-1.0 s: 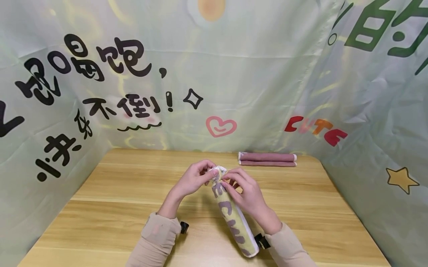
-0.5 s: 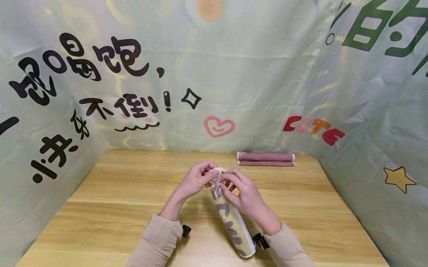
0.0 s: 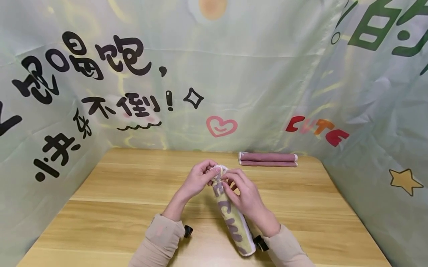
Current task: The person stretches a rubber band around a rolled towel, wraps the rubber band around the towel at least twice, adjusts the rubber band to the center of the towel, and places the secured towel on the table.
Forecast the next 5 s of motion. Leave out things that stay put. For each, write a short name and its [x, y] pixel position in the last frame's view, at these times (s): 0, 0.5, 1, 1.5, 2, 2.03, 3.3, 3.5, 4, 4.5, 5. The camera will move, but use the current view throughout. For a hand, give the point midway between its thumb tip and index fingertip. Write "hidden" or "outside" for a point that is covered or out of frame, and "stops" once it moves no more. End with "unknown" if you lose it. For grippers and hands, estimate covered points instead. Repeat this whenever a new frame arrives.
rolled yellow towel with purple lettering: [232, 214] [236, 217] [236, 216] [235, 214] [233, 215] [233, 215] [219, 220] [217, 220] [219, 217] [227, 212] [228, 215]
right hand: [226, 181] [232, 187] [231, 183] [227, 183] [227, 184] [228, 184] [227, 189] [226, 190] [222, 193] [222, 184] [225, 189]

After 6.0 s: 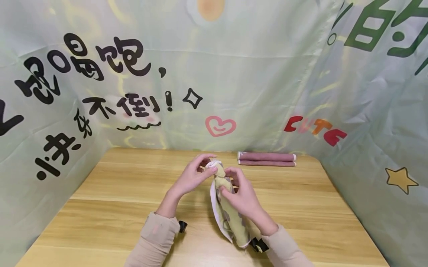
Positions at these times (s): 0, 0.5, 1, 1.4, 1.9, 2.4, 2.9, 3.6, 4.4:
rolled yellow towel with purple lettering: [228, 208] [223, 208] [224, 211] [224, 215] [217, 218] [218, 212] [222, 212] [227, 210] [229, 209]
left hand: [220, 164] [218, 168] [219, 170] [224, 172] [223, 172] [221, 169] [222, 167] [220, 170] [222, 172]
right hand: [226, 181] [225, 179] [225, 180] [229, 184] [225, 192] [220, 188] [222, 185] [224, 184] [225, 182]

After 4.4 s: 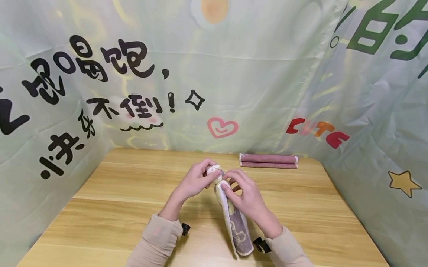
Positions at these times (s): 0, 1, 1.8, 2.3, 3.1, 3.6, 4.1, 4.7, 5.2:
rolled yellow towel with purple lettering: [231, 211] [225, 210] [226, 210] [223, 206] [226, 208] [206, 177] [221, 196] [230, 202] [228, 205]
thin rubber band: [221, 180] [217, 185] [218, 185] [214, 182] [217, 185] [195, 166] [214, 177] [222, 176] [219, 180]
left hand: [223, 173] [218, 168] [221, 169] [217, 169] [221, 170] [193, 152] [214, 162] [223, 163] [222, 165]
right hand: [226, 183] [219, 191] [223, 188] [221, 187] [224, 188] [224, 205] [221, 188] [227, 182] [224, 187]

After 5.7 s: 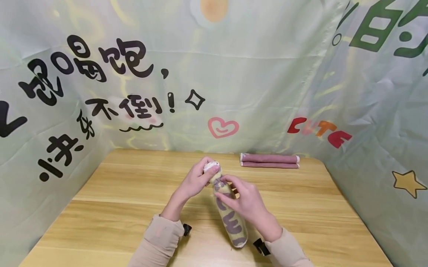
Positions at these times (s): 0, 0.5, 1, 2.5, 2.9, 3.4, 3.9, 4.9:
rolled yellow towel with purple lettering: [227, 206] [229, 207] [220, 198] [222, 204] [224, 204] [225, 203] [222, 204] [225, 194]
left hand: [222, 169] [224, 170] [215, 163] [219, 166] [219, 165] [225, 167] [222, 165] [220, 160]

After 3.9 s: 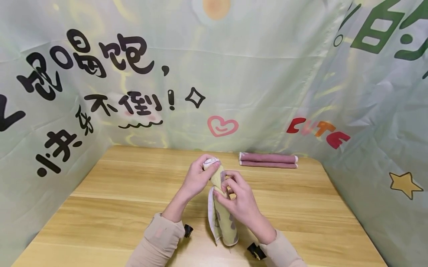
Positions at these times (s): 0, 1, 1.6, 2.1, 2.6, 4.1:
rolled yellow towel with purple lettering: [221, 202] [224, 192] [228, 200] [224, 196] [225, 193] [219, 185]
left hand: [222, 164] [220, 159] [221, 159] [219, 162] [219, 161] [212, 154]
right hand: [224, 193] [225, 183] [227, 179] [223, 181] stops

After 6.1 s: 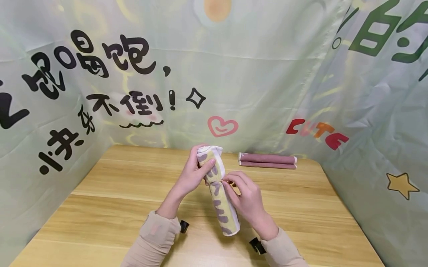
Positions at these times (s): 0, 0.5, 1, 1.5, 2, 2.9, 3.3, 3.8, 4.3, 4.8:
left hand: [214, 153] [217, 154] [219, 155] [217, 156] [218, 156] [224, 168] [220, 153] [218, 155] [217, 155] [223, 158]
right hand: [226, 181] [224, 182] [225, 189] [220, 198] [221, 200] [224, 201] [224, 190] [222, 194] [223, 189] [223, 193]

